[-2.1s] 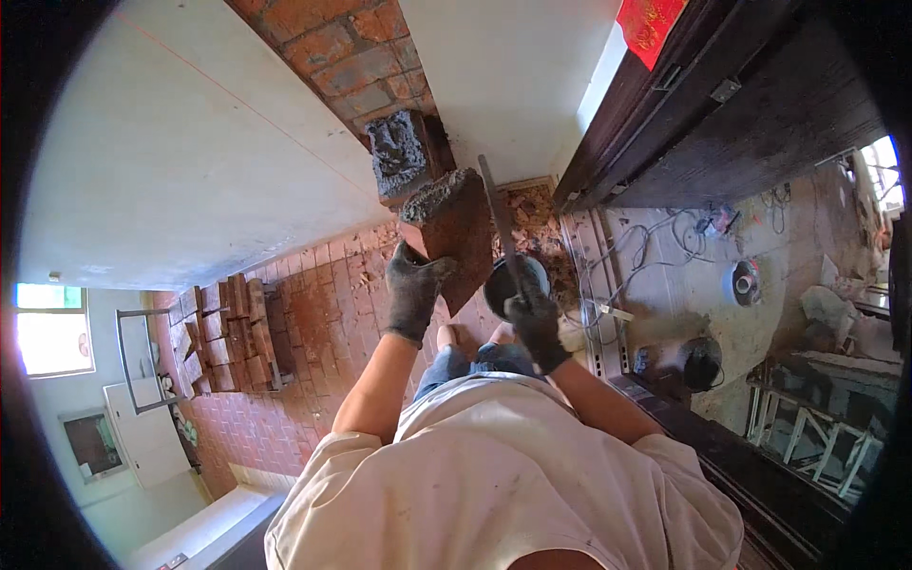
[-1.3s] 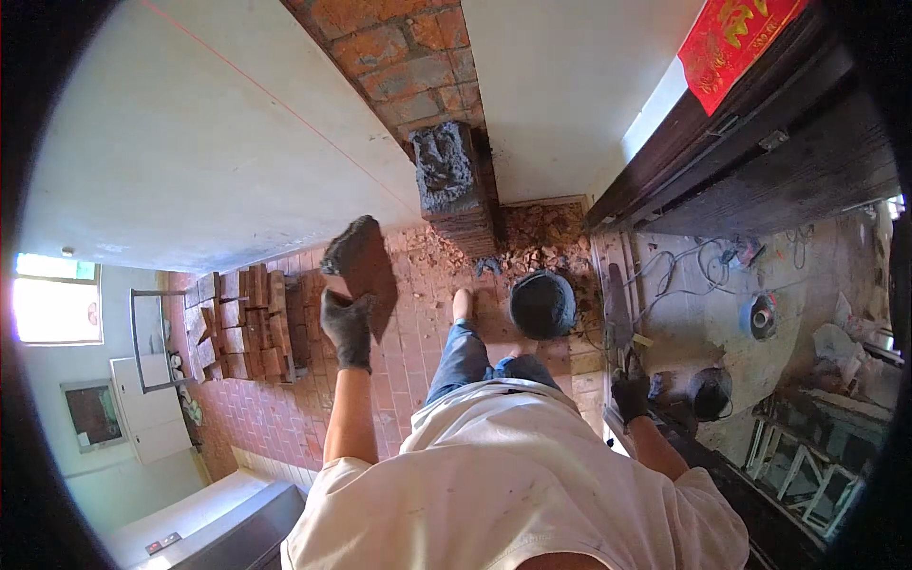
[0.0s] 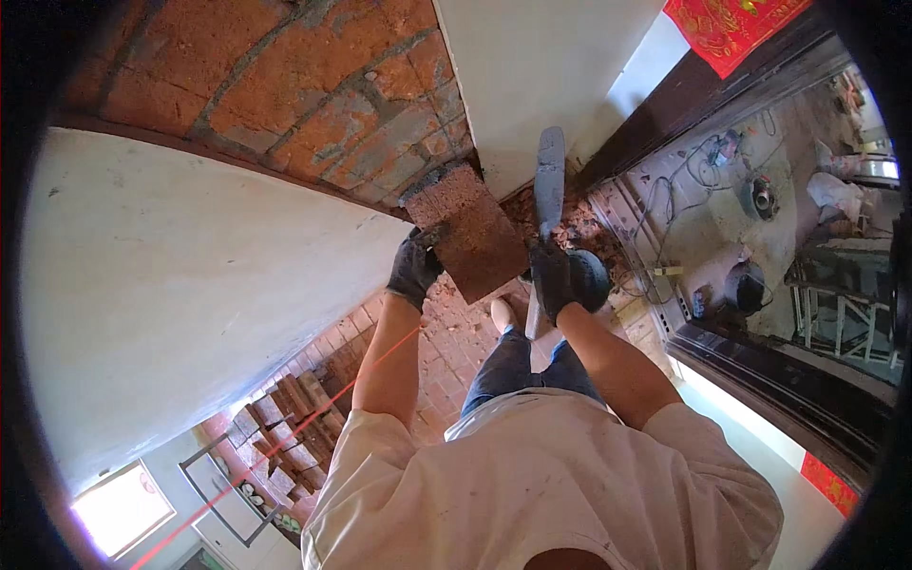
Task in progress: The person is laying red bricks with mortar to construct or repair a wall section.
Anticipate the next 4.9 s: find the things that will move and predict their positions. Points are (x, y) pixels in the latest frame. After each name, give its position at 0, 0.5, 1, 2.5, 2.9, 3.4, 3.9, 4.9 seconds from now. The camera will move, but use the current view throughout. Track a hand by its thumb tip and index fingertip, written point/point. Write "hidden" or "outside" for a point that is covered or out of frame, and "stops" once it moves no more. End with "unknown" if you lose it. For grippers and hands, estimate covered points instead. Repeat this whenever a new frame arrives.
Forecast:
red brick: (465, 231) (458, 221) (459, 219) (447, 224) (461, 220) (457, 225) (463, 221) (457, 211)
steel brick trowel: (549, 192) (538, 180) (539, 185) (490, 232) (499, 200) (499, 228) (486, 255) (469, 223)
left hand: (434, 228)/(441, 216) (432, 219)/(437, 218) (435, 201)/(438, 201) (444, 198)/(441, 192) (441, 202)/(435, 193) (440, 204)/(438, 197) (435, 205)/(435, 200) (433, 201)/(439, 195)
right hand: (532, 244)/(526, 249) (527, 237)/(525, 239) (522, 240)/(524, 236) (528, 346)/(522, 344) (543, 347)/(536, 337) (541, 337)/(537, 338) (534, 353)/(530, 353) (521, 324)/(520, 325)

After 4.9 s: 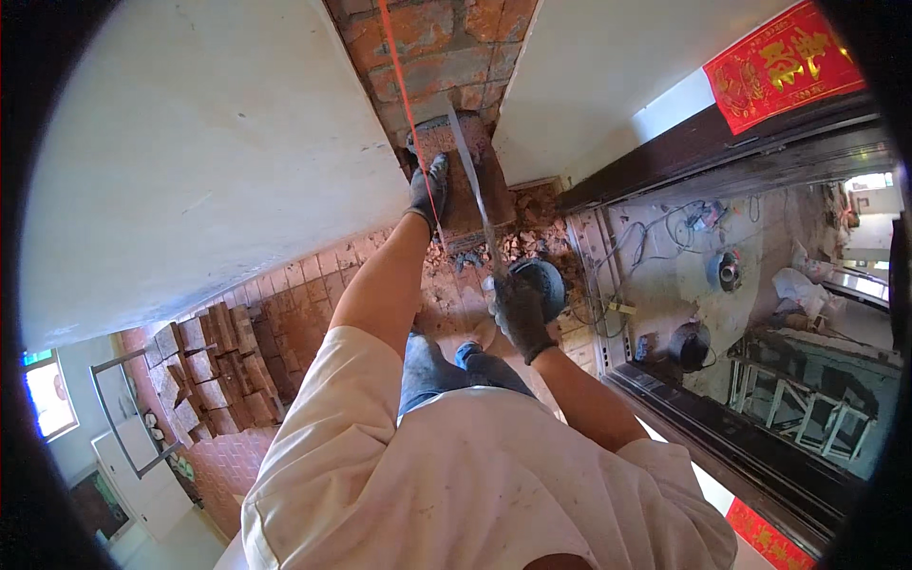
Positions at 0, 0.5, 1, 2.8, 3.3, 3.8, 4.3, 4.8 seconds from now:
steel brick trowel: (473, 178) (474, 203) (468, 209) (421, 195) (418, 188) (445, 317) (462, 307) (451, 290)
right hand: (494, 289)/(490, 292) (497, 315)/(489, 327) (493, 323)/(488, 328) (448, 279)/(464, 270) (437, 282)/(456, 259) (478, 410)/(492, 391) (521, 384)/(532, 376) (466, 381)/(467, 390)

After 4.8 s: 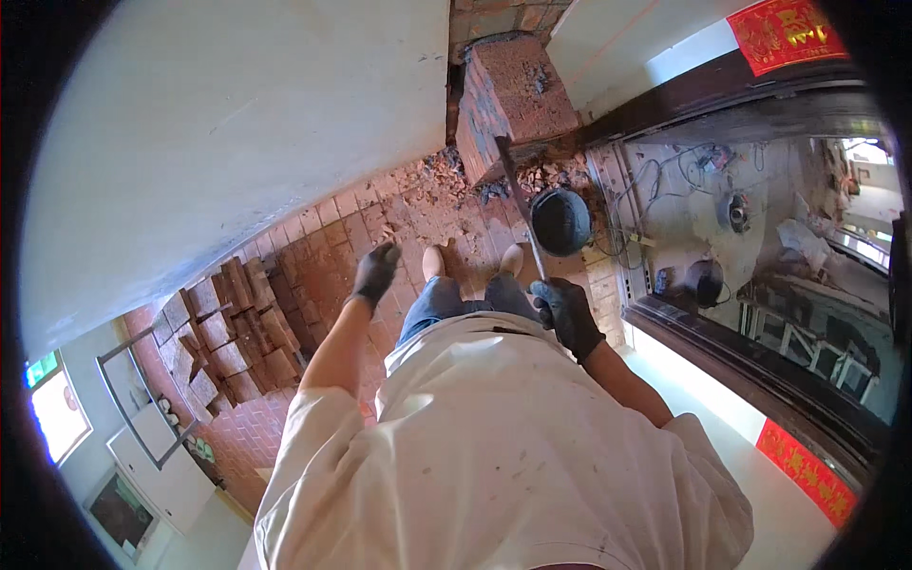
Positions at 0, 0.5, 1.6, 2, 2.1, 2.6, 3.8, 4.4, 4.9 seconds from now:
steel brick trowel: (517, 195) (514, 164) (572, 195) (563, 154) (558, 156) (559, 139) (580, 162) (612, 139) (612, 86)
left hand: (396, 253)/(393, 251) (474, 140)/(517, 148) (447, 161)/(493, 171) (374, 338)/(403, 331) (375, 363)/(401, 355) (386, 382)/(406, 371) (488, 84)/(487, 60) (507, 120)/(526, 79) (495, 122)/(528, 78)
right hand: (537, 287)/(538, 297) (534, 256)/(529, 262) (655, 225)/(657, 215) (651, 158)/(649, 143) (647, 163)/(645, 147) (639, 144)/(644, 148) (612, 272)/(607, 268) (643, 212)/(624, 222) (623, 121)/(599, 141)

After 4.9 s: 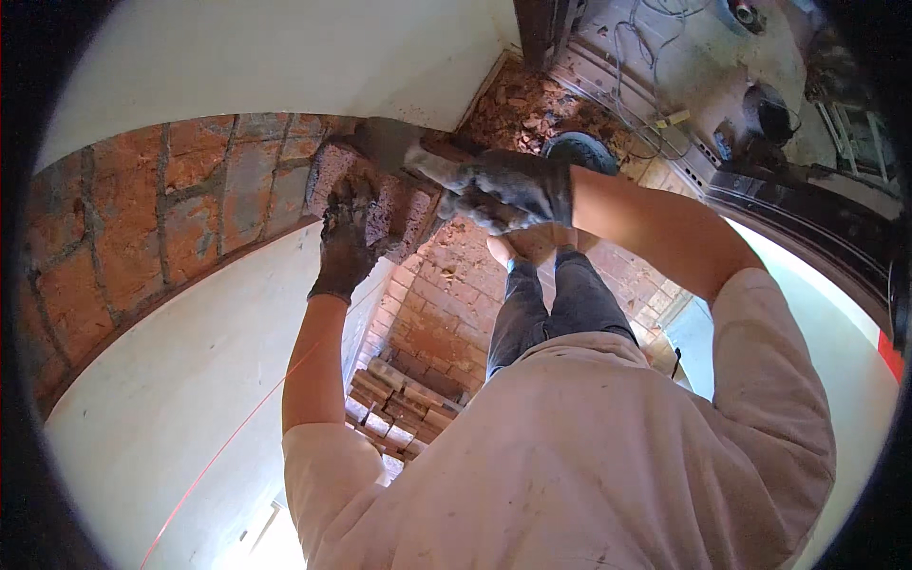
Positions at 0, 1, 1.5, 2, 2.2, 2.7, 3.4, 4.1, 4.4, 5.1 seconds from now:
red brick: (373, 199) (373, 199) (368, 202) (364, 199) (364, 197) (363, 203) (361, 203) (363, 215) stops
steel brick trowel: (399, 148) (397, 235) (418, 222) (404, 212) (401, 194) (394, 197) (395, 202) (402, 219) (375, 221) (419, 260)
left hand: (387, 238)/(365, 183) (379, 218)/(332, 207) (390, 205)/(375, 202) (391, 188)/(375, 181) (391, 185)/(374, 176) (390, 187)/(372, 181) (386, 185)/(369, 188) (421, 413)/(430, 415) (434, 422)/(442, 426) (431, 414)/(436, 421)
right hand: (443, 178)/(449, 215) (503, 314)/(493, 298) (508, 289)/(505, 288) (506, 279)/(505, 282) (494, 271)/(492, 270) (481, 258)/(485, 259) (492, 266)/(493, 269) (455, 258)/(469, 258) (435, 268)/(443, 271) (489, 322)/(498, 320)

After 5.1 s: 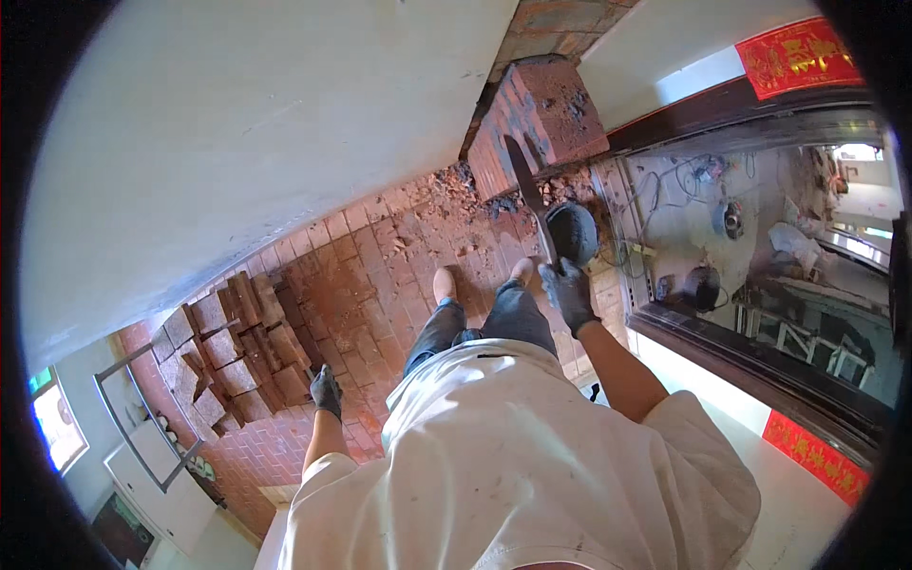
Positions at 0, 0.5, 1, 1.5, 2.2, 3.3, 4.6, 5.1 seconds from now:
steel brick trowel: (524, 180) (529, 151) (532, 155) (515, 150) (535, 127) (584, 250) (614, 196) (617, 167)
left hand: (324, 362)/(327, 373) (319, 331)/(322, 340) (315, 356)/(320, 362) (310, 342)/(322, 349) (314, 354)/(319, 362) (336, 345)/(340, 341) (449, 348)/(449, 344) (502, 157)/(526, 129)
right hand: (542, 267)/(545, 272) (548, 236)/(554, 235) (550, 249)/(564, 235) (545, 238)/(551, 231) (553, 204)/(551, 211) (589, 334)/(586, 334) (644, 265)/(647, 267) (647, 266)/(634, 263)

